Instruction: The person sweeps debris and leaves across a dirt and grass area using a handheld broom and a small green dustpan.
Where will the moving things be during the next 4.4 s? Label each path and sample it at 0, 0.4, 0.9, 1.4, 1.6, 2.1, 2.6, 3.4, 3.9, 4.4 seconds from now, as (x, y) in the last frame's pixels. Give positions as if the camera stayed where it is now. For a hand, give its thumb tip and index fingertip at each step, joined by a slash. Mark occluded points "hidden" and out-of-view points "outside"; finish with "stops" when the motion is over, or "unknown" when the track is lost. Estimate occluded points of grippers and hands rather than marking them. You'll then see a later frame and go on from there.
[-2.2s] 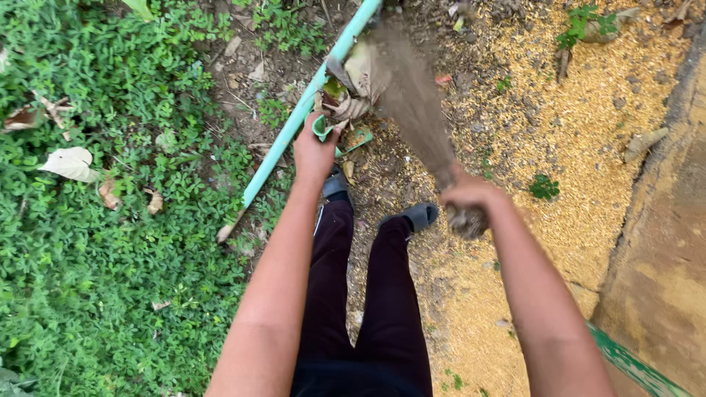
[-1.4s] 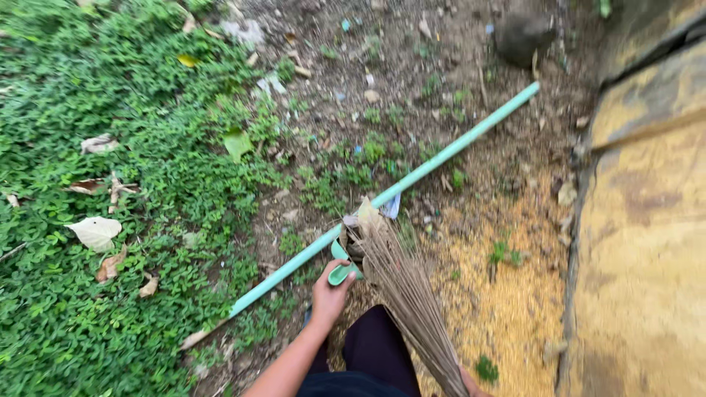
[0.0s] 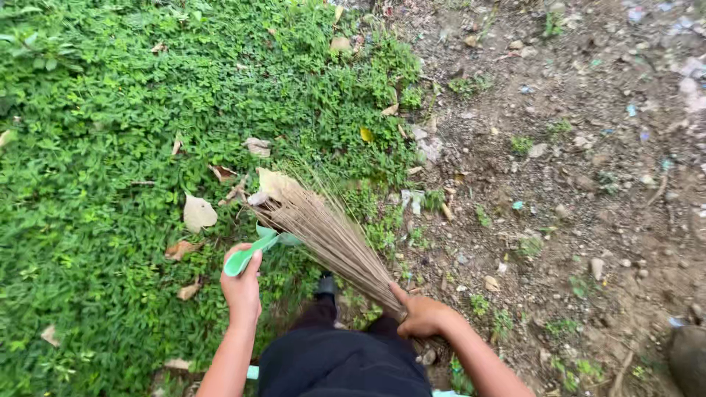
stick broom: (340, 248) (357, 166) (441, 56) outside outside outside outside outside outside outside
small green dustpan: (272, 235) (288, 147) (381, 54) outside outside outside outside outside outside outside
pile of dry leaves: (271, 193) (270, 142) (328, 90) (343, 30) outside outside outside outside outside outside
left hand: (258, 249)/(248, 241) (269, 164)/(260, 158) (365, 70)/(355, 68) outside outside outside outside outside outside outside
right hand: (402, 334)/(391, 276) (414, 224)/(401, 185) (502, 84)/(476, 64) outside outside outside outside outside outside outside

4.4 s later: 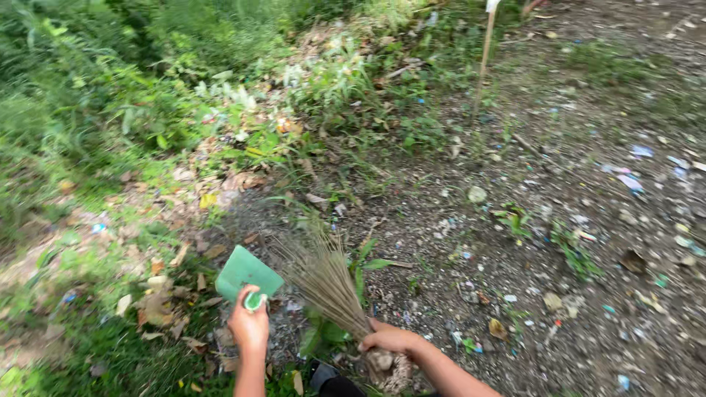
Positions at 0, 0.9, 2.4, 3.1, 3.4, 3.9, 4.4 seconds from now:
stick broom: (333, 292) outside outside hidden hidden outside outside
small green dustpan: (248, 280) outside outside hidden outside outside outside
left hand: (264, 297)/(254, 289) outside outside unknown
right hand: (361, 347)/(359, 323) outside outside unknown

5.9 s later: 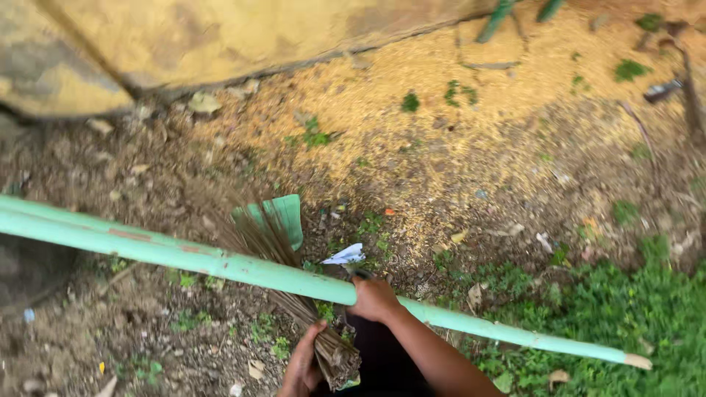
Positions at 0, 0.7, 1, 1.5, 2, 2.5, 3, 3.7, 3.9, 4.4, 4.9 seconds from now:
stick broom: (289, 287) (443, 180) (496, 127) (511, 65) (527, 26) (540, 29) (548, 35) (543, 43) (527, 70) (491, 130) (444, 129)
small green dustpan: (276, 226) (462, 136) (509, 100) (520, 50) (527, 8) (546, 20) (545, 23) (533, 52) (517, 80) (486, 150) (430, 154)
long mint-green pole: (370, 298) (528, 197) (588, 142) (691, 1) outside outside outside outside stops
left hand: (321, 321)/(334, 327) (465, 210)/(457, 217) (512, 163)/(506, 172) (538, 86)/(518, 107) (561, 31)/(541, 52) (572, 20)/(555, 44) (575, 31)/(560, 49) (585, 54)/(577, 56) (567, 76)/(561, 80) (534, 126)/(530, 130) (476, 122)/(476, 126)
right hand: (346, 306)/(353, 282) (514, 205)/(515, 191) (575, 149)/(581, 140) (678, 7)/(678, 17) outside outside outside (629, 65)/(618, 69) (638, 84)/(626, 88) (661, 131)/(636, 134) (502, 113)/(490, 125)

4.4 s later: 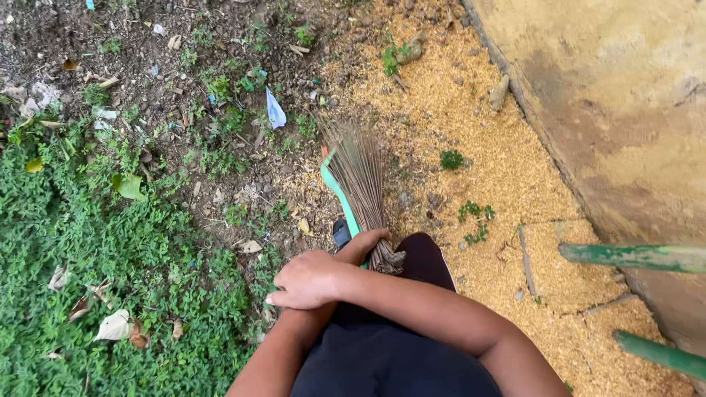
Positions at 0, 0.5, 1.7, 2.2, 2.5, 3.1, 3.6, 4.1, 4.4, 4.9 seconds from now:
stick broom: (364, 193) (348, 122) outside outside (477, 60) (489, 69) (483, 39) (490, 15) outside outside
small green dustpan: (334, 184) (320, 114) (329, 58) (332, 56) (333, 56) (334, 43) outside outside outside outside
curled tan dry leaf: (500, 92) (500, 92) (500, 92) (500, 92) (500, 92) (504, 56) (499, 40) (492, 11) outside outside
left hand: (374, 248)/(375, 251) (369, 170)/(372, 179) (326, 106)/(322, 113) (328, 107)/(321, 112) (317, 103)/(313, 110) (308, 84)/(305, 93) (330, 24)/(326, 31) (365, 10)/(360, 20) (366, 8)/(362, 19) (344, 6)/(346, 16)
right hand: (270, 301)/(290, 294) (363, 176)/(357, 175) (381, 26)/(375, 32) (403, 24)/(401, 41) (457, 78)/(464, 95) (487, 96)/(475, 113) (478, 57)/(484, 79) (493, 23)/(493, 44) outside outside

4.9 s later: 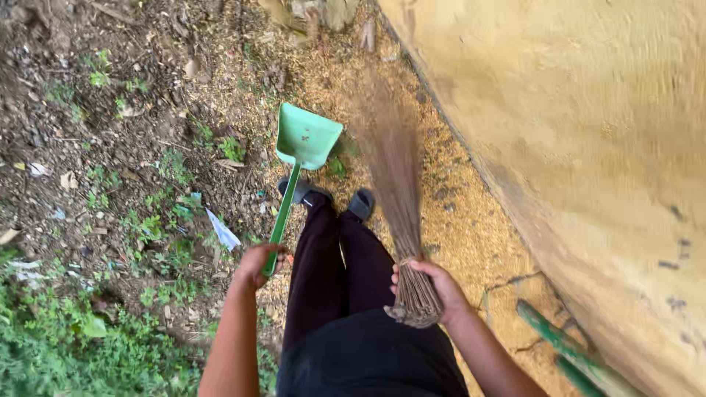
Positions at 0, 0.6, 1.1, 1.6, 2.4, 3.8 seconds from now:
stick broom: (399, 198) (339, 85) (339, 51) outside outside outside
small green dustpan: (304, 143) (206, 114) (199, 99) (189, 92) (182, 90) (59, 45)
broad pale yellow leaf: (336, 11) outside (122, 47) outside stops
curled tan dry leaf: (281, 13) outside hidden hidden hidden hidden
left hand: (283, 251)/(288, 253) (237, 207)/(243, 209) (238, 188)/(241, 189) (233, 178)/(241, 179) (244, 171)/(248, 172) (117, 91)/(131, 94)
right hand: (411, 265)/(399, 262) (364, 154)/(376, 123) (397, 123)/(393, 67) (315, 20)/outside (309, 18)/(321, 2) outside

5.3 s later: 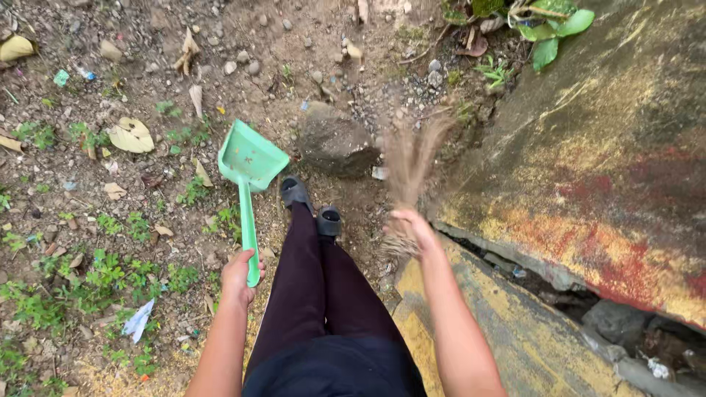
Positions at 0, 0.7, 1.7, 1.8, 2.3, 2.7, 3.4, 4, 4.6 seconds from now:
stick broom: (408, 182) (305, 85) (483, 55) (486, 57) (461, 65) (378, 63) outside outside outside
small green dustpan: (249, 163) (231, 138) outside (366, 2) outside outside outside outside outside
left hand: (251, 251)/(256, 251) (229, 217)/(232, 220) (342, 111)/(346, 115) (358, 113)/(360, 118) (314, 99)/(324, 109) (270, 49)/(279, 59) outside outside outside
right hand: (396, 213)/(391, 215) (377, 152)/(362, 144) (511, 116)/(507, 86) (551, 129)/(531, 103) (489, 144)/(487, 124) (417, 137)/(411, 115) outside outside outside

